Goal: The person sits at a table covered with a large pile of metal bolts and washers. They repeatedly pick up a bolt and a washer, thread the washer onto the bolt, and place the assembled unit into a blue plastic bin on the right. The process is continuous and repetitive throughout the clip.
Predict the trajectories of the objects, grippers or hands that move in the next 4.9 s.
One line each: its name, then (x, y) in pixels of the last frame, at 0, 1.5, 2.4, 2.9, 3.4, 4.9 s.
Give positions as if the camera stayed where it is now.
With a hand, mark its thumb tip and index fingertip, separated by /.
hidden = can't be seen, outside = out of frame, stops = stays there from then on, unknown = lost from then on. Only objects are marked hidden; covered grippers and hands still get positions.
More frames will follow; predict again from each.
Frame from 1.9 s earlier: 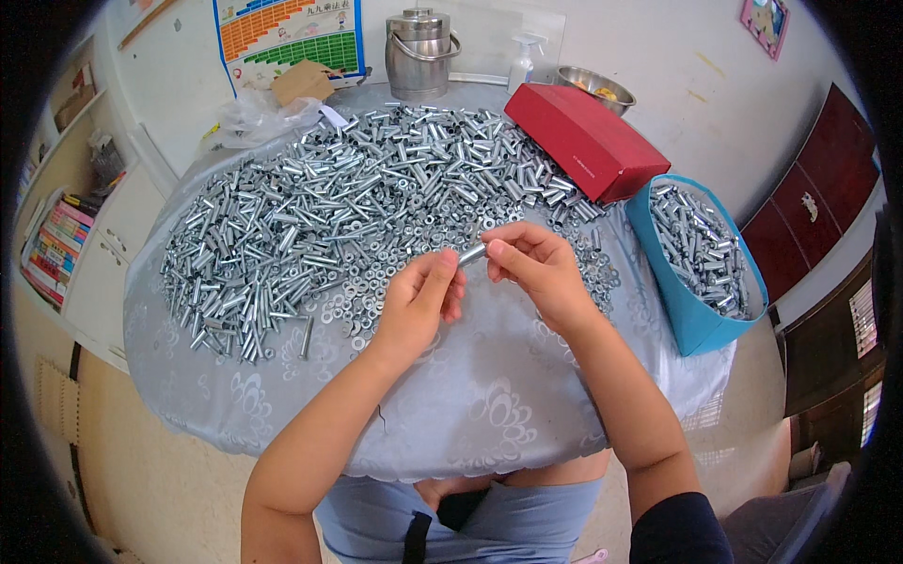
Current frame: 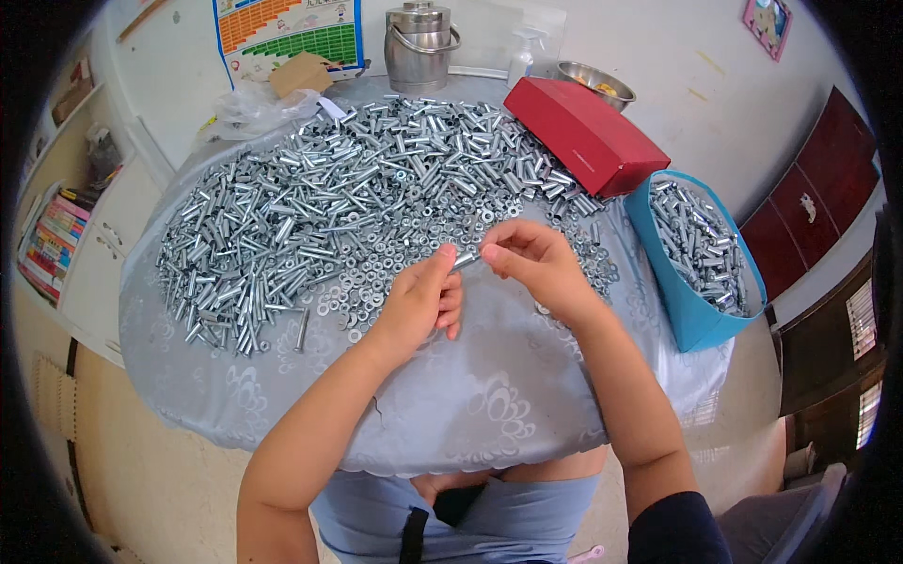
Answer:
silver bolt with sleeve: (464, 259) (458, 255) (456, 253) (454, 254) (438, 247) (448, 250)
small metal washer: (480, 252) (470, 251) (467, 249) (466, 250) (447, 240) (457, 245)
left hand: (450, 242)/(439, 295) (443, 239)/(433, 290) (441, 237)/(437, 286) (440, 237)/(435, 286) (423, 229)/(426, 278) (434, 234)/(430, 282)
right hand: (488, 254)/(483, 246) (498, 256)/(499, 247) (486, 241)/(482, 240) (479, 250)/(475, 239) (485, 250)/(477, 216) (488, 266)/(479, 252)

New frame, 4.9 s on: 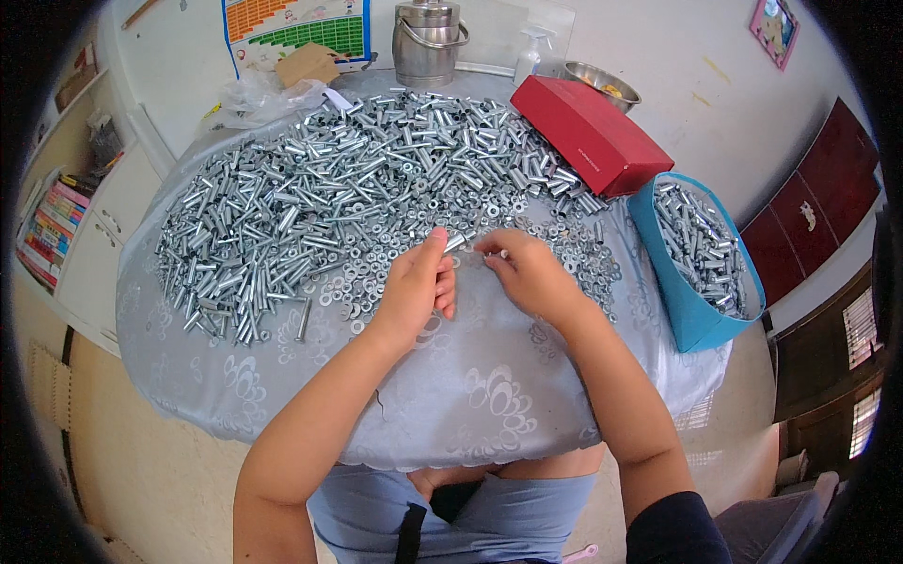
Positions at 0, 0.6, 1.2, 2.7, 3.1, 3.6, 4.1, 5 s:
silver bolt with sleeve: (454, 243) (460, 251) (466, 260) (474, 269) (472, 267) (475, 274) (465, 268) hidden
small metal washer: (464, 238) (472, 248) (478, 259) (487, 269) (485, 265) hidden hidden hidden
small metal nut: (483, 250) (480, 244) (484, 257) (492, 269) (491, 265) (489, 274) (476, 266) hidden
left hand: (441, 227)/(436, 274) (450, 234)/(439, 282) (452, 238)/(444, 286) (458, 244)/(455, 295) (455, 244)/(453, 293) (460, 248)/(453, 298) (454, 248)/(451, 293) (471, 270)/(454, 284)
right hand: (493, 260)/(484, 247) (489, 243)/(482, 231) (484, 257)/(486, 269) (489, 265)/(490, 281) (489, 253)/(491, 290) (481, 271)/(485, 291) (481, 251)/(490, 291) (705, 198)/(682, 189)

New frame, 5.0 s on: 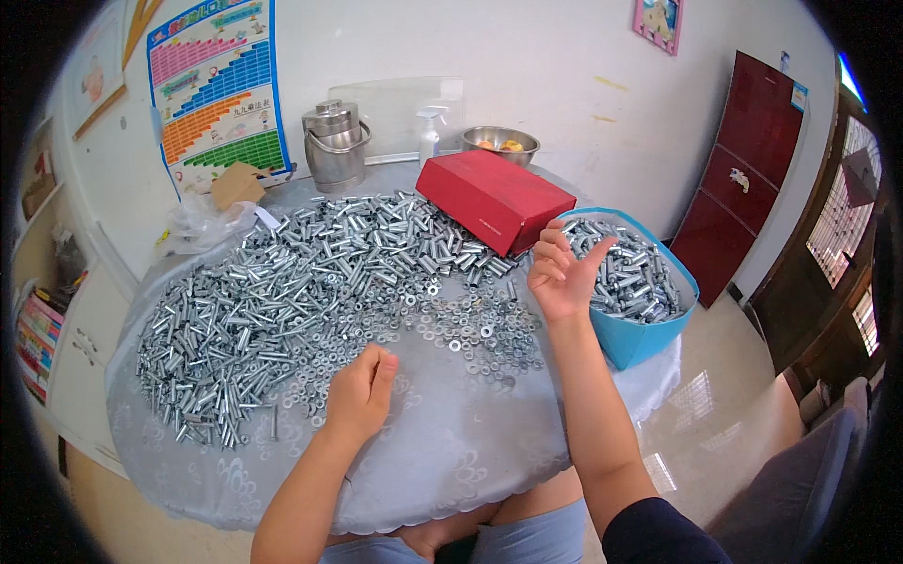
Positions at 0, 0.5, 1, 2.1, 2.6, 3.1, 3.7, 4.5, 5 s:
silver threaded bolt: hidden hidden (345, 326) (376, 324) (384, 326) (405, 331) (399, 337) (401, 349) (398, 352)
silver metal sleeve: hidden hidden (505, 274) (416, 299) (408, 314) (410, 324) (406, 335) (401, 349) (398, 352)
small metal washer: hidden hidden hidden hidden hidden hidden (415, 320) (407, 340) (404, 343)
left hand: (393, 358)/(386, 371) (395, 357)/(384, 366) (355, 320)/(347, 312) (356, 327)/(352, 326) (367, 329)/(362, 327) (397, 335)/(402, 337) (392, 332)/(399, 366) (395, 339)/(406, 358) (392, 335)/(410, 360)
right hand: (597, 228)/(567, 231) (516, 256)/(518, 259) (510, 289)/(507, 278) (434, 292)/(424, 286) (425, 308)/(416, 302) (420, 308)/(411, 309) (424, 327)/(420, 321) (410, 336)/(405, 335) (407, 340)/(403, 341)

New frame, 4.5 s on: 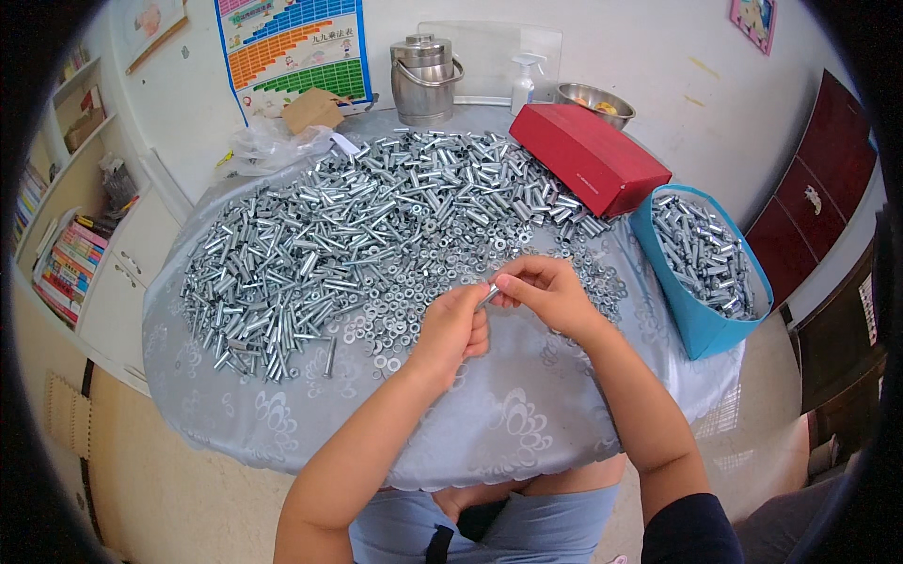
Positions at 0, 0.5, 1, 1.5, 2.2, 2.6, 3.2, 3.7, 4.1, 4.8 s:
silver threaded bolt: (488, 295) (485, 297) (460, 294) (473, 298) (483, 295) (483, 294) (486, 297) (486, 294) (477, 289) (479, 291)
silver metal sleeve: (488, 295) (485, 297) (458, 295) (470, 301) hidden hidden hidden hidden hidden hidden
small metal washer: (495, 286) (492, 289) (467, 287) (479, 292) hidden hidden hidden hidden hidden hidden
small metal washer: hidden hidden hidden hidden hidden (512, 283) (506, 274) (493, 290) (483, 282) (484, 288)
left hand: (483, 283)/(491, 305) (483, 278)/(496, 309) (463, 278)/(473, 298) (474, 287)/(482, 303) (480, 290)/(486, 307) (480, 289)/(486, 308) (483, 291)/(489, 309) (480, 286)/(487, 304) (472, 280)/(480, 297) (471, 267)/(484, 290)
right hand: (501, 282)/(493, 280) (497, 286)/(491, 286) (523, 288)/(520, 272) (522, 290)/(524, 282) (523, 289)/(522, 280) (521, 290)/(517, 281) (513, 271)/(512, 265) (501, 285)/(498, 276) (496, 286)/(487, 273) (496, 289)/(482, 270)

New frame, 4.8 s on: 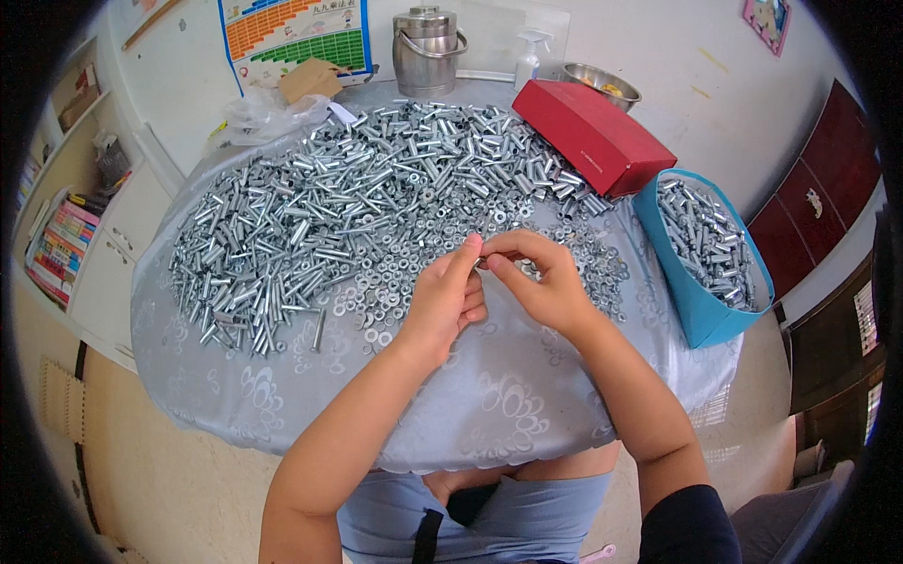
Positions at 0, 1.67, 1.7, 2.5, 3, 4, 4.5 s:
left hand: (470, 238)/(482, 263) (466, 248)/(475, 267) (466, 248)/(475, 267) (480, 258)/(487, 273) (476, 249)/(479, 264) (475, 251)/(463, 264) (497, 267)/(506, 278)
right hand: (495, 262)/(481, 241) (522, 254)/(523, 244) (522, 254)/(523, 244) (497, 254)/(493, 254) (487, 264)/(485, 254) (509, 249)/(508, 237) (506, 259)/(506, 249)

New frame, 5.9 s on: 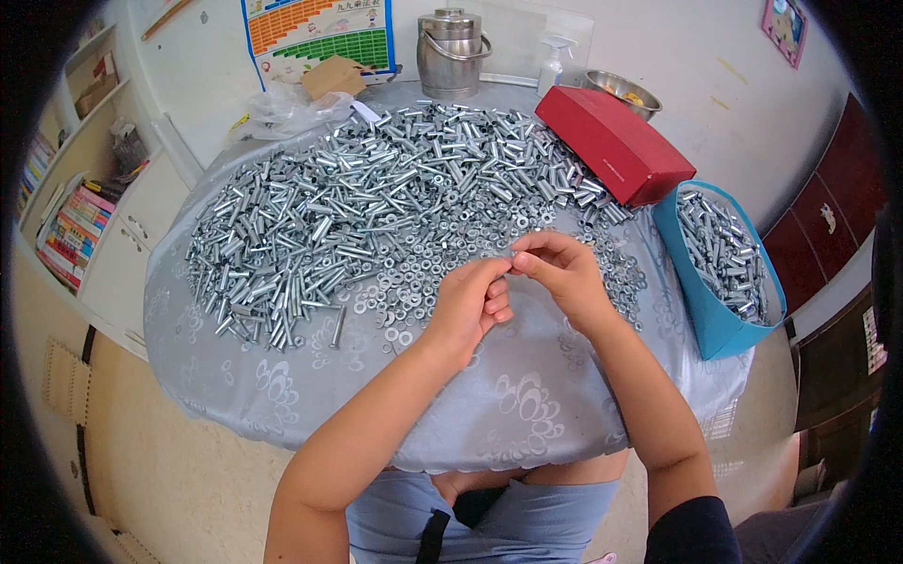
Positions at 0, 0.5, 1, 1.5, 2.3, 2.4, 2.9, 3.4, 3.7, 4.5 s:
silver threaded bolt: (505, 265) (503, 275) (498, 276) (500, 280) (502, 281) (502, 280) (504, 281) (501, 281) (503, 282) (509, 288)
small metal nut: (512, 257) (511, 270) (508, 274) (509, 280) (511, 281) (511, 280) (514, 280) (510, 282) (511, 282) (517, 289)
left hand: (504, 262)/(508, 274) (501, 258)/(503, 277) (491, 247)/(496, 269) (492, 252)/(497, 265) (492, 250)/(496, 270) (492, 250)/(496, 270) (491, 253)/(499, 271) (494, 251)/(498, 272) stops
right hand: (518, 259)/(514, 248) (512, 277)/(514, 264) (511, 271)/(513, 276) (513, 272)/(512, 306) (512, 281)/(515, 300) (510, 281)/(514, 299) (513, 289)/(519, 301) (513, 291)/(516, 295) (511, 295)/(515, 303) (508, 289)/(509, 305)

